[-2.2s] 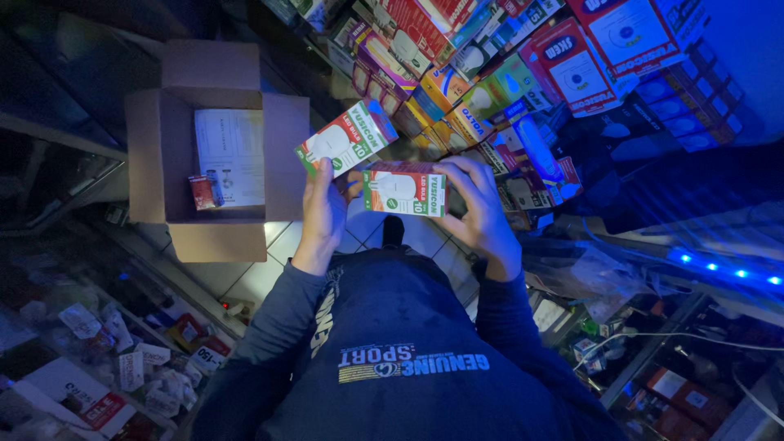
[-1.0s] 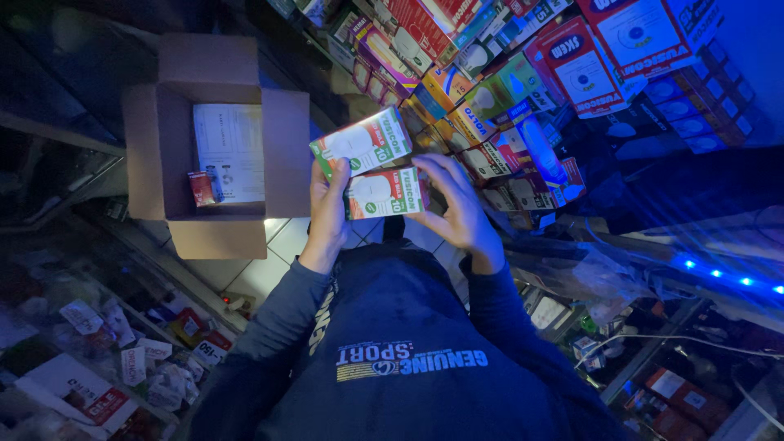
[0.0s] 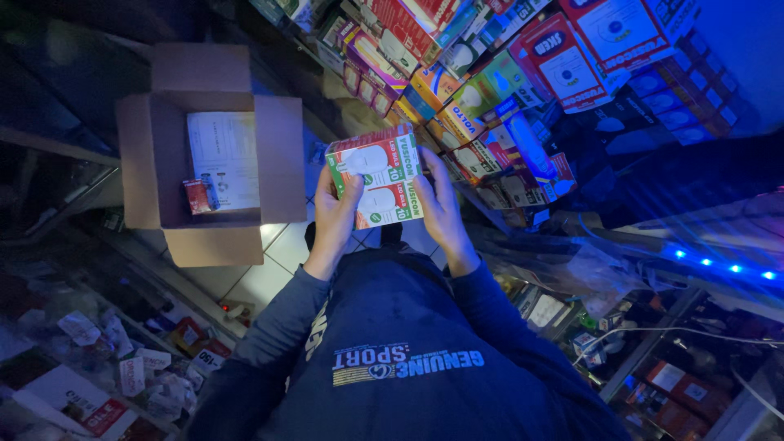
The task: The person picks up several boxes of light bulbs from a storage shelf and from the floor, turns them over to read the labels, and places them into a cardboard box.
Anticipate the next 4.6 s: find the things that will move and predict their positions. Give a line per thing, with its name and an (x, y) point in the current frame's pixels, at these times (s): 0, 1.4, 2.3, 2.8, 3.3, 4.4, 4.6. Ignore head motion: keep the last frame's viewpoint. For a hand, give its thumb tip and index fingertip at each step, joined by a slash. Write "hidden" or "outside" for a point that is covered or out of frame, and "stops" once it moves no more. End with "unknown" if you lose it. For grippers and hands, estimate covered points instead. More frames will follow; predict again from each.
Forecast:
green-white-red Yusicon 10W bulb box: (390, 202) (399, 208) (523, 75) (516, 71) (517, 70) (506, 70) (506, 70)
green-white-red Yusicon 10W bulb box: (372, 159) (383, 152) (372, 144) (375, 151) (378, 151) (401, 166) (406, 168)
left hand: (358, 177)/(352, 155) (359, 169)/(360, 151) (344, 163)/(348, 147) (347, 170)/(350, 153) (352, 168)/(354, 155) (367, 170)/(371, 150) (366, 173)/(372, 148)
right hand: (417, 178)/(421, 151) (413, 234)/(443, 165) (517, 124)/(581, 98) (506, 117)/(566, 96) (513, 117)/(580, 94) (429, 195)/(456, 136) (438, 200)/(459, 149)

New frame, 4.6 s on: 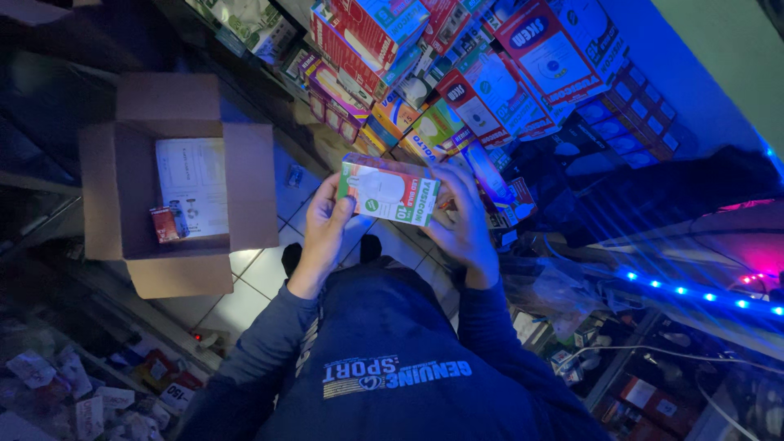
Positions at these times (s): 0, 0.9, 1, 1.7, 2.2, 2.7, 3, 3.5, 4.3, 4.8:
green-white-red Yusicon 10W bulb box: (390, 192) (523, 84) (504, 85) stops
small red-white Yusicon 5W bulb box: (169, 222) (169, 222) (169, 222) (169, 222) (169, 222) (169, 222) (169, 222) (179, 219) (212, 199) (161, 198)
left hand: (349, 197)/(355, 173) (371, 215)/(374, 196) (360, 221)/(361, 201) (220, 269)/(220, 253) (181, 253)/(166, 248) (153, 223)/(127, 217) (170, 219)/(154, 213) (169, 209)/(171, 205) (144, 218)/(136, 197) (107, 206)/(90, 182)
right hand: (418, 221)/(435, 172) (512, 141)/(585, 112) (518, 144)/(583, 123) (212, 290)/(194, 264) (152, 273)/(140, 248) (189, 236)/(180, 211) (172, 229)/(165, 209) (152, 225)/(153, 195) (167, 200)/(188, 173) (104, 194)/(114, 156)

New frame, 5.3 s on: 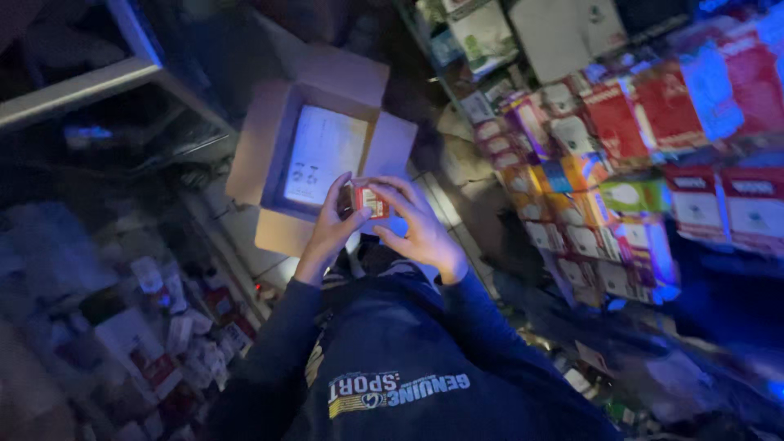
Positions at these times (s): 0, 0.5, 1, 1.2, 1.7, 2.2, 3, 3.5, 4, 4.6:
small red-white Yusicon 5W bulb box: (365, 200) (443, 234) (491, 217) (562, 206) (668, 168) (730, 150) (689, 160) (746, 133) outside (663, 93)
medium red-white Yusicon SKEM bulb box: (684, 100) (684, 100) (684, 100) (684, 100) (684, 100) (684, 100) (684, 100) (684, 100) (703, 87) (727, 69)
left hand: (366, 212)/(348, 175) (417, 238)/(421, 206) (476, 228)/(475, 200) (556, 216)/(551, 191) (690, 204)/(678, 142) (759, 196)/(775, 128) (755, 202)/(751, 122) (739, 211)/outside (748, 187)/outside (696, 140)/(692, 56)
right hand: (377, 231)/(374, 187) (460, 268)/(488, 238) (547, 267)/(578, 216) (629, 263)/(667, 210) (709, 233)/(767, 188) (697, 208)/(775, 203) (727, 175)/(748, 144) (746, 188)/outside outside outside

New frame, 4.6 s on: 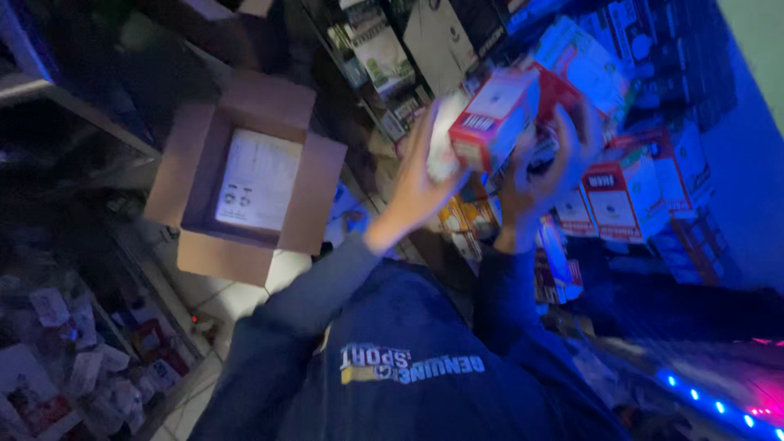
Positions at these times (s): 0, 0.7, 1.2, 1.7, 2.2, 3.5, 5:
small red-white Yusicon 5W bulb box: (446, 137) (483, 99) (464, 110) (450, 114) (423, 122) (453, 126) (447, 113)
medium red-white Yusicon SKEM bulb box: (496, 118) (506, 120) (585, 109) (530, 123) (536, 119) (557, 121) (505, 117)
left hand: (466, 175)/(432, 105) (502, 144)/(481, 91) (479, 129)/(450, 91) (445, 124)/(431, 92) (413, 128)/(413, 109) (447, 132)/(444, 118) (457, 133)/(433, 107)
right hand: (524, 134)/(561, 113) (517, 149)/(529, 104) (562, 143)/(619, 134) (513, 149)/(555, 127) (516, 147)/(559, 123) (538, 155)/(574, 147) (505, 157)/(547, 134)

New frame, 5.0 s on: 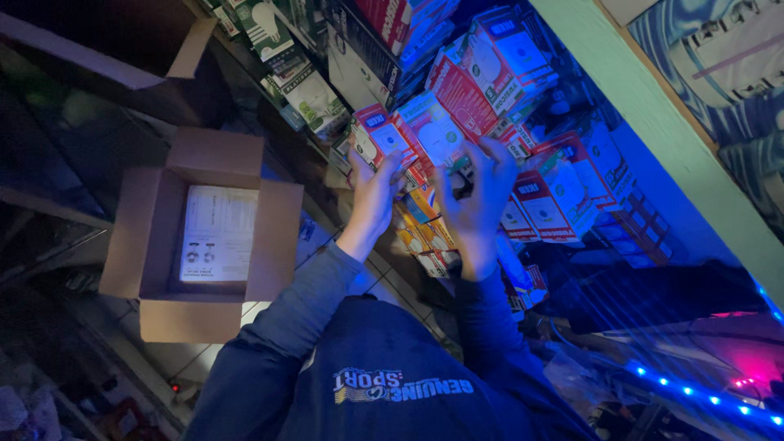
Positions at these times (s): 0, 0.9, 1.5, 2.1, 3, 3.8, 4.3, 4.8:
small red-white Yusicon 5W bulb box: (382, 137) (376, 141) (369, 142) (375, 146) (364, 139) (343, 141) (334, 149) (337, 152)
medium red-white Yusicon SKEM bulb box: (431, 132) (428, 133) (485, 171) (571, 169) (534, 187) (436, 147) (448, 141) (450, 141)
left hand: (395, 154)/(369, 134) (383, 157)/(362, 137) (374, 158)/(358, 139) (376, 162)/(369, 142) (366, 153)/(362, 137) (347, 152)/(351, 141) (330, 160)/(340, 147) (331, 161)/(339, 148)
right hand: (437, 170)/(467, 143) (425, 180)/(456, 155) (474, 219)/(522, 210) (553, 220)/(608, 220) (524, 243)/(575, 242) (436, 193)/(467, 171) (453, 185)/(484, 163) (454, 186)/(486, 165)

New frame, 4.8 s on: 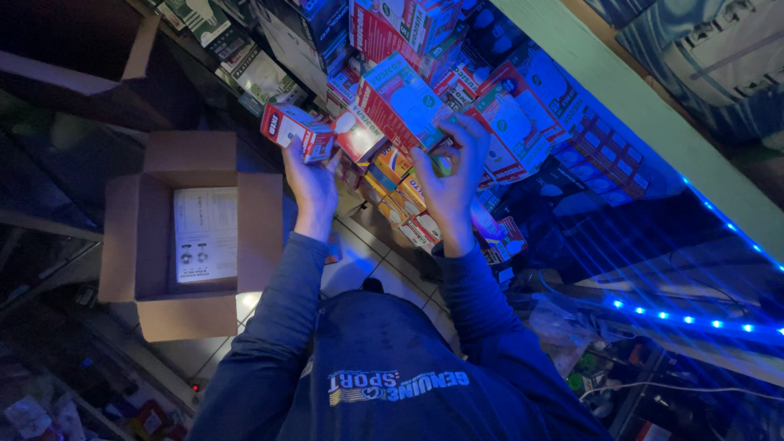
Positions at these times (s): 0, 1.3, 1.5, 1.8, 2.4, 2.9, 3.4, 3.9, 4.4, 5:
small red-white Yusicon 5W bulb box: (298, 132) (328, 136) (328, 137) (307, 129) (311, 112) (295, 114) (271, 125) (252, 146) (290, 190) (269, 225)
medium red-white Yusicon SKEM bulb box: (403, 103) (380, 103) (377, 101) (375, 104) (378, 103) (381, 100) (381, 101) (361, 166) (360, 205) (344, 228)
red-white Yusicon 15W bulb box: (358, 132) (358, 132) (358, 132) (358, 132) (354, 128) (347, 132) (323, 142) (302, 153) (328, 213) (312, 242)
left hand: (293, 142)/(301, 129) (341, 153)/(300, 120) (337, 157)/(299, 121) (323, 150)/(319, 119) (376, 153)/(337, 111) (365, 160)/(324, 120) (340, 178)/(300, 133) (323, 189)/(281, 149) (343, 233)/(313, 194) (329, 261)/(292, 228)
right hand: (415, 151)/(443, 124) (388, 155)/(408, 126) (387, 153)/(407, 125) (387, 153)/(407, 124) (390, 155)/(410, 125) (394, 151)/(420, 120) (396, 154)/(423, 122) (377, 209)/(399, 180) (369, 247)/(391, 221) (357, 266)/(378, 238)

